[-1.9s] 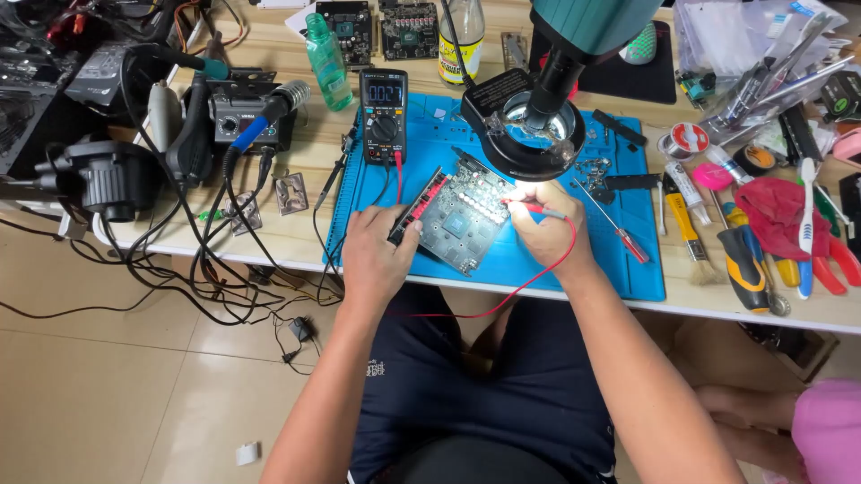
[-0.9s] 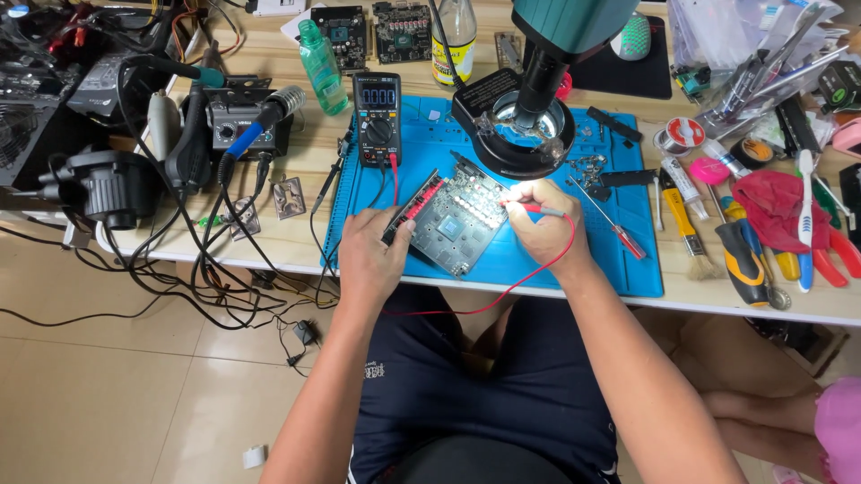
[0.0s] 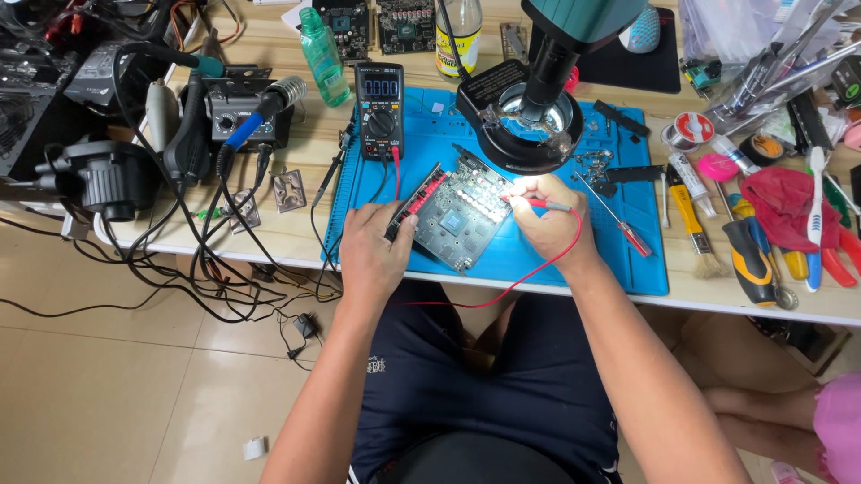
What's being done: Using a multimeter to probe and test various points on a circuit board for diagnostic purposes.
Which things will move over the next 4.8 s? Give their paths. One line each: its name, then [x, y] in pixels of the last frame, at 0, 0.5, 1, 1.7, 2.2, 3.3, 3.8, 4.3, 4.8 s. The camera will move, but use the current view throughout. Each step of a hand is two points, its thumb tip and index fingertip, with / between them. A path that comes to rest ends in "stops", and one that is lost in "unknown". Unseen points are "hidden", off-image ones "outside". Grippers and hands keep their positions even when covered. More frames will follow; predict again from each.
red multimeter probe: [541, 203] [541, 203] [541, 203] [541, 203] [540, 204] [537, 206] [542, 194] [550, 210] [521, 209]
right hand: [517, 195]/[514, 197] [515, 196]/[512, 198] [514, 196]/[511, 197] [514, 197]/[510, 200] [513, 198]/[512, 199] [516, 197]/[513, 195] [547, 177]/[527, 184] [531, 180]/[528, 212] [503, 185]/[500, 194]

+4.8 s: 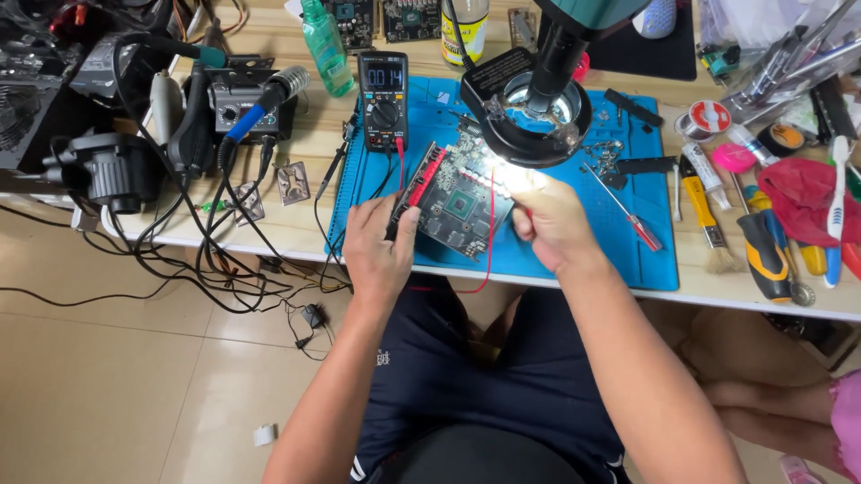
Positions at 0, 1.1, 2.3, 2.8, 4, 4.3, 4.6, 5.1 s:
red multimeter probe: [527, 202] [545, 188] [545, 186] [544, 186] [602, 188] [570, 190] [555, 193] [548, 197]
right hand: [509, 177]/[505, 186] [517, 185]/[521, 191] [515, 181]/[515, 181] [514, 188]/[516, 183] [594, 182]/[570, 177] [582, 166]/[556, 177] [535, 181]/[532, 191] [527, 191]/[524, 198]

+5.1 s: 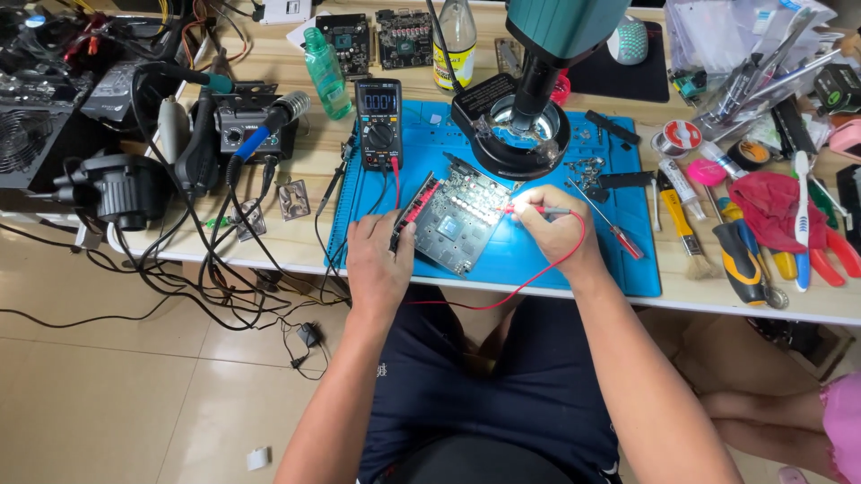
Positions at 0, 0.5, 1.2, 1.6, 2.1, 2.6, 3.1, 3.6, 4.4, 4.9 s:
left hand: [409, 223]/[400, 212] [415, 226]/[400, 213] [385, 141]/[368, 145] [388, 140]/[376, 136] [393, 156]/[382, 150] [422, 228]/[406, 199] [461, 274]/[418, 220] [475, 270]/[419, 191] stops

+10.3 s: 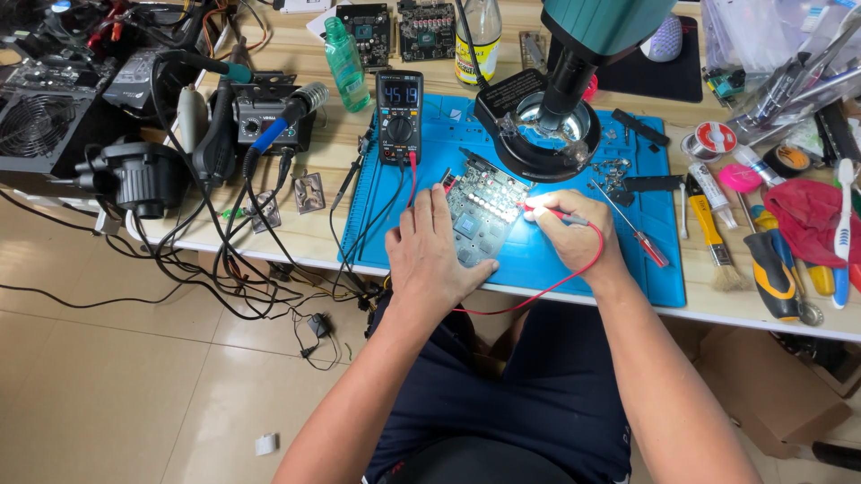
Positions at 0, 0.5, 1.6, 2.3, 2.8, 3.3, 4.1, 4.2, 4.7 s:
graphics card circuit board: [478, 214] [477, 213] [477, 213] [476, 214] [484, 199] [542, 216] [546, 217] [550, 213] [540, 213]
red multimeter probe: [557, 214] [556, 213] [556, 213] [570, 206] [575, 212] [598, 213] [601, 206] [603, 205] [596, 206]
red and black PCIe riser adapter: [435, 200] [434, 201] [434, 201] [434, 200] [437, 189] [489, 211] [495, 205] [492, 200] [422, 204]
left hand: [490, 269]/[437, 188] [491, 268]/[437, 190] [490, 268]/[437, 189] [468, 247]/[435, 186] [438, 196]/[428, 182] [502, 194]/[492, 173] [522, 188]/[523, 168] [501, 185]/[503, 170] [404, 174]/[427, 181]
right hand: [536, 210]/[530, 208] [536, 209]/[529, 205] [536, 210]/[531, 206] [552, 197]/[543, 193] [545, 197]/[541, 213] [552, 186]/[554, 205] [558, 195]/[564, 201] stops

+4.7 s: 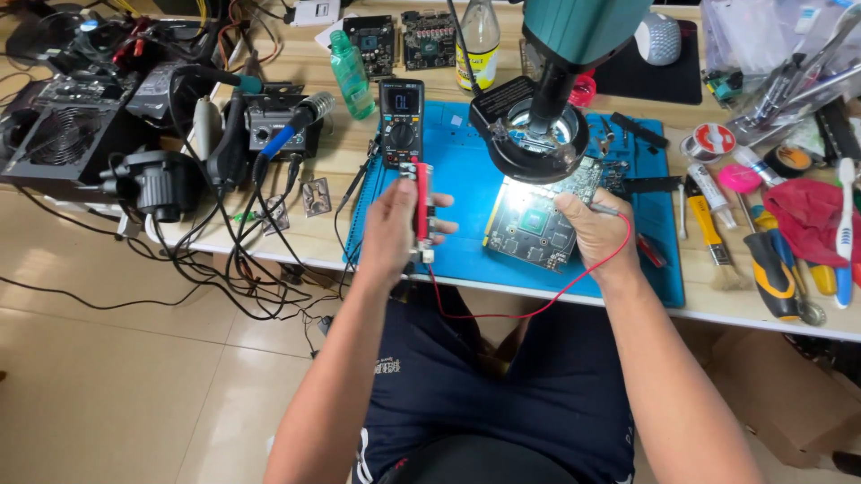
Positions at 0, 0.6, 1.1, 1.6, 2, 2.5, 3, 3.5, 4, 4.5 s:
graphics card circuit board: [540, 215] [529, 218] [525, 217] [524, 217] [525, 212] [524, 219] [478, 218] stops
red multimeter probe: [595, 207] [580, 210] [577, 205] [577, 203] [580, 203] [578, 207] [586, 214] [567, 210] [564, 216] [560, 219]
red and black PCIe riser adapter: [421, 206] [336, 144] [345, 165] [336, 174] [337, 190] stops
left hand: [403, 177]/[427, 184] [349, 133]/[340, 143] [368, 174]/[335, 151] [375, 195]/[340, 152] [437, 210]/[411, 170] [494, 200]/[497, 192] [446, 194]/[457, 185] [478, 212]/[459, 181] [496, 236]/[465, 186] [490, 230]/[464, 190]
right hand: [560, 194]/[569, 202] [531, 202]/[542, 202] [538, 197]/[549, 201] [537, 191]/[546, 206] [539, 188]/[545, 189] [526, 200]/[536, 199] [572, 198]/[557, 211] [548, 203]/[545, 198] [539, 213]/[536, 211] [537, 217]/[531, 218]

